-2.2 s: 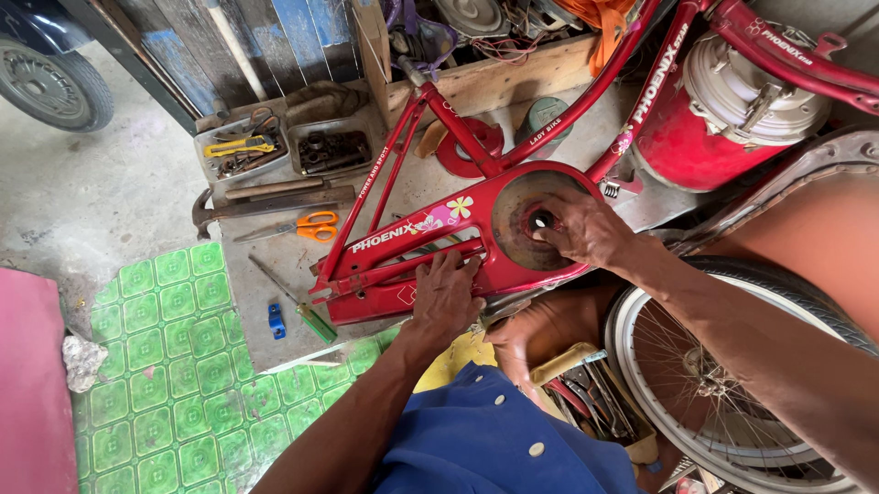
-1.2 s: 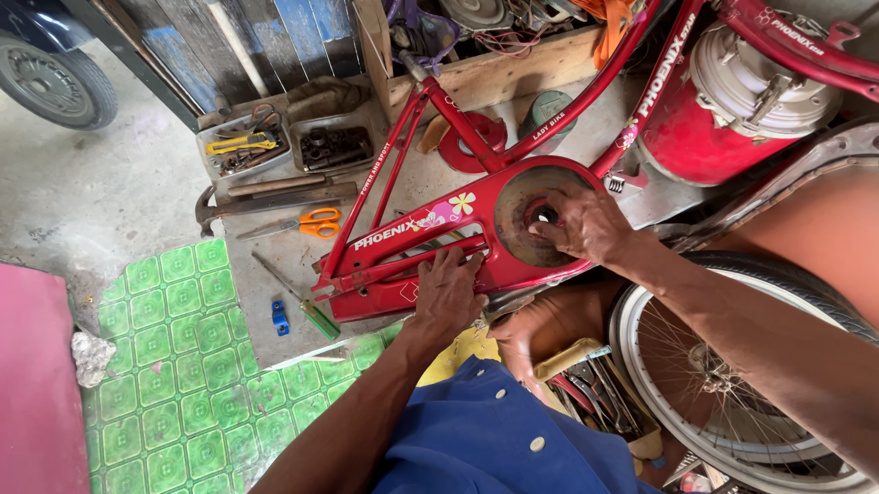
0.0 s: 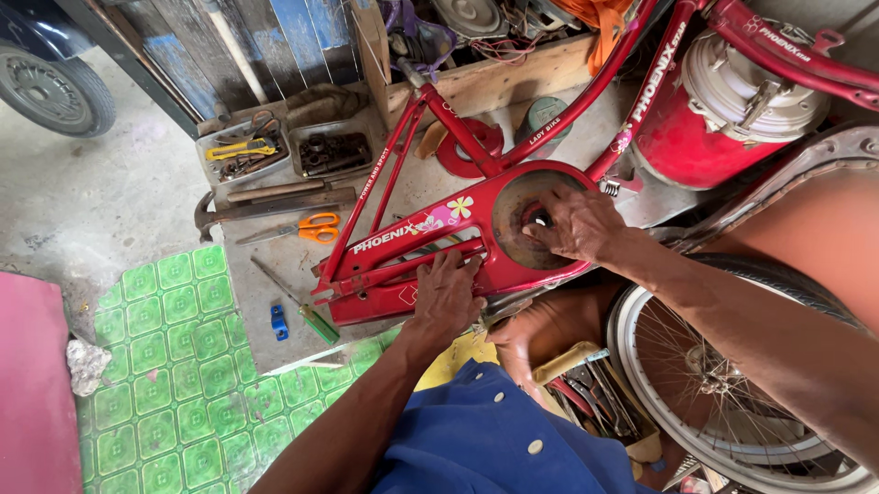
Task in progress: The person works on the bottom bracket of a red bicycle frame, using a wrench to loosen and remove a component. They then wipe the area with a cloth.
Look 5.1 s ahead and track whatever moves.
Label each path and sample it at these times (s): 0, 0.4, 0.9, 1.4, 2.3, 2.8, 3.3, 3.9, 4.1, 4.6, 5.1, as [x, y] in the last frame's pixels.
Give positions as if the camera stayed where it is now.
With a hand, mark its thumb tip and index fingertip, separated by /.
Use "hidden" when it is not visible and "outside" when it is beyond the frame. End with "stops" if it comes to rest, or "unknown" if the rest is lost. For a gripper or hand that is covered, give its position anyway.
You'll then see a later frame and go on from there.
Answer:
right hand: [527, 234]/[542, 200] [521, 227]/[541, 196] [540, 233]/[543, 200] [542, 233]/[542, 197] [526, 233]/[552, 195] [535, 234]/[544, 204] [535, 238]/[543, 195] [543, 231]/[544, 198] stops

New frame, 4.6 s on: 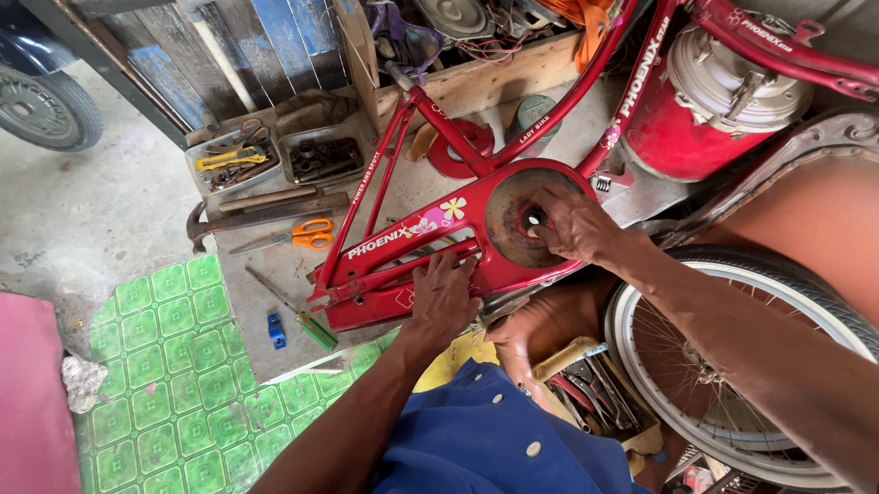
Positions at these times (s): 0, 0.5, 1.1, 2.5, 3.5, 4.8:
right hand: [535, 232]/[530, 197] [538, 234]/[527, 201] [522, 224]/[545, 195] [514, 218]/[552, 210] [512, 222]/[544, 201] [517, 223]/[542, 191]

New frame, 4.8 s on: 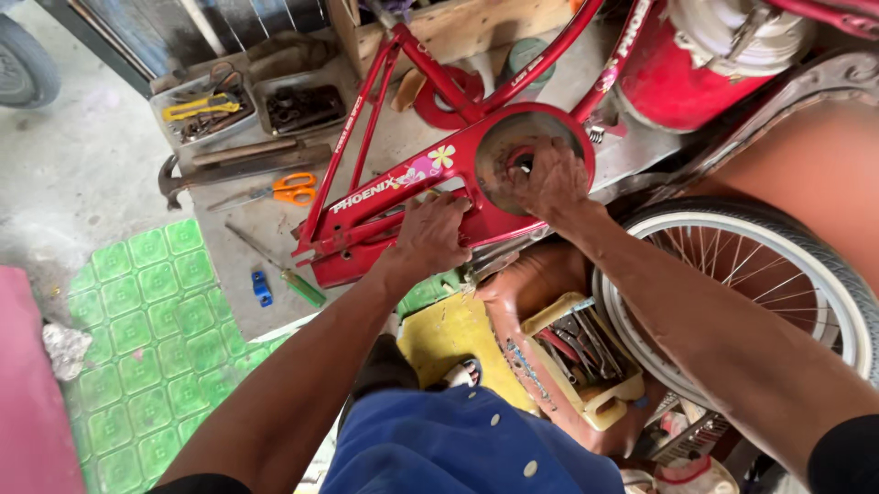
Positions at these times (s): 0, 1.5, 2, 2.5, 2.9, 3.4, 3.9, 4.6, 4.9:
left hand: [464, 251]/[464, 205] [462, 250]/[464, 208] [463, 251]/[463, 209] [463, 246]/[464, 201] [460, 248]/[463, 204] [463, 253]/[463, 206] [460, 251]/[460, 215] stops
right hand: [510, 173]/[536, 138] [518, 173]/[541, 137] [510, 172]/[541, 153] [527, 182]/[527, 148] [524, 179]/[524, 145] [508, 181]/[518, 151] [500, 175]/[541, 155] [501, 177]/[546, 170] [512, 182]/[532, 159]

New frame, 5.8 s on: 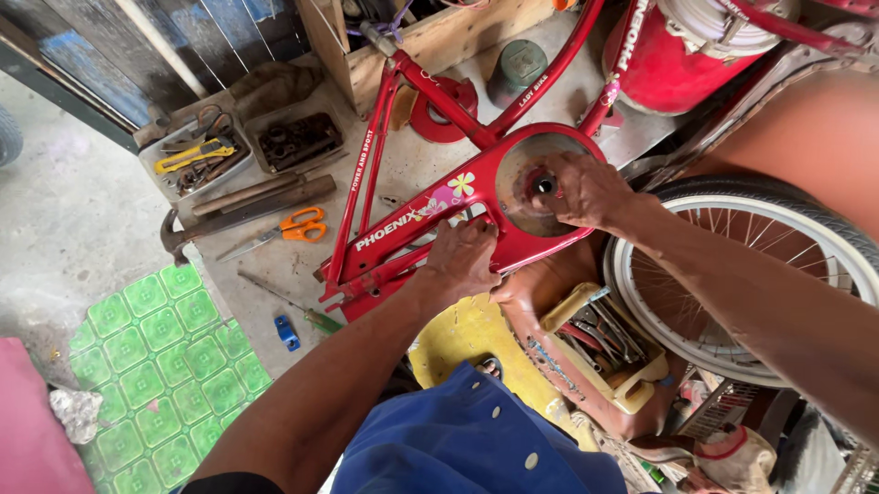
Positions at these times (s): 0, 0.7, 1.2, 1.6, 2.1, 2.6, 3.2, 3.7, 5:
large silver adjustable wrench: [607, 122] [607, 122] [607, 122] [607, 122] [607, 122] [607, 122] [607, 122] [607, 122] [652, 224]
right hand: [541, 205]/[540, 160] [534, 196]/[540, 168] [538, 194]/[549, 170] [540, 196]/[543, 167] [538, 193]/[557, 169] [538, 195]/[549, 165] [540, 195]/[548, 165] [620, 133]/[633, 142] [641, 210]/[650, 204]

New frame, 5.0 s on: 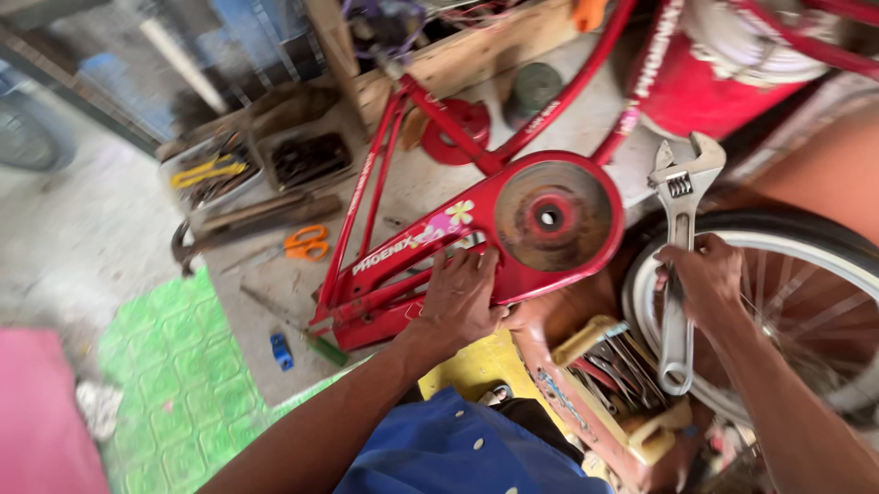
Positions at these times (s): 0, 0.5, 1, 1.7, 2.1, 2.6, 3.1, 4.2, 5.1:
large silver adjustable wrench: [679, 261] [637, 381] [602, 361] [604, 360] [615, 350] [620, 349] [624, 350] [613, 349] [674, 302]
left hand: [502, 309]/[489, 258] [515, 227]/[517, 213] [538, 232]/[556, 206] [545, 231]/[554, 211] [546, 230]/[549, 216] [542, 228]/[551, 220] [542, 225]/[553, 219] [543, 231]/[547, 220] [545, 233]/[546, 212]
right hand: [661, 250]/[671, 243] [596, 283]/[600, 331] [576, 270]/[564, 307] [574, 269]/[570, 308] [575, 256]/[585, 312] [572, 261]/[589, 311] [574, 265]/[584, 310] [566, 264]/[586, 318] [581, 257]/[635, 299]

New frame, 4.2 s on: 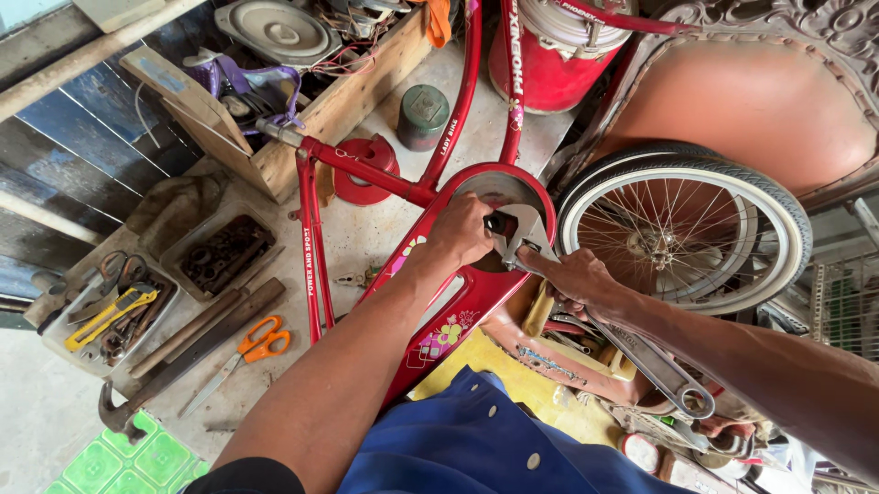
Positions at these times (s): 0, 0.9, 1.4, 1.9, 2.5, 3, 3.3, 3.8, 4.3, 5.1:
large silver adjustable wrench: [596, 312] [625, 254] [624, 251] [581, 323] [605, 333] [616, 336] [612, 330] [616, 328] [614, 326] [569, 214]
left hand: [487, 233]/[485, 222] [488, 234]/[481, 215] [476, 231]/[479, 215] [480, 237]/[489, 207] [492, 237]/[480, 207] [483, 238]/[493, 205] [499, 238]/[489, 190] [484, 238]/[497, 209] [497, 235]/[490, 214] [495, 235]/[489, 211]
right hand: [522, 255]/[557, 293] [533, 245]/[589, 262] [532, 241]/[589, 255] [517, 258]/[547, 303] [547, 266]/[568, 309] [568, 269]/[583, 309] [558, 270]/[576, 309] [558, 268]/[570, 302] [555, 271]/[573, 304] [521, 187]/[531, 196]

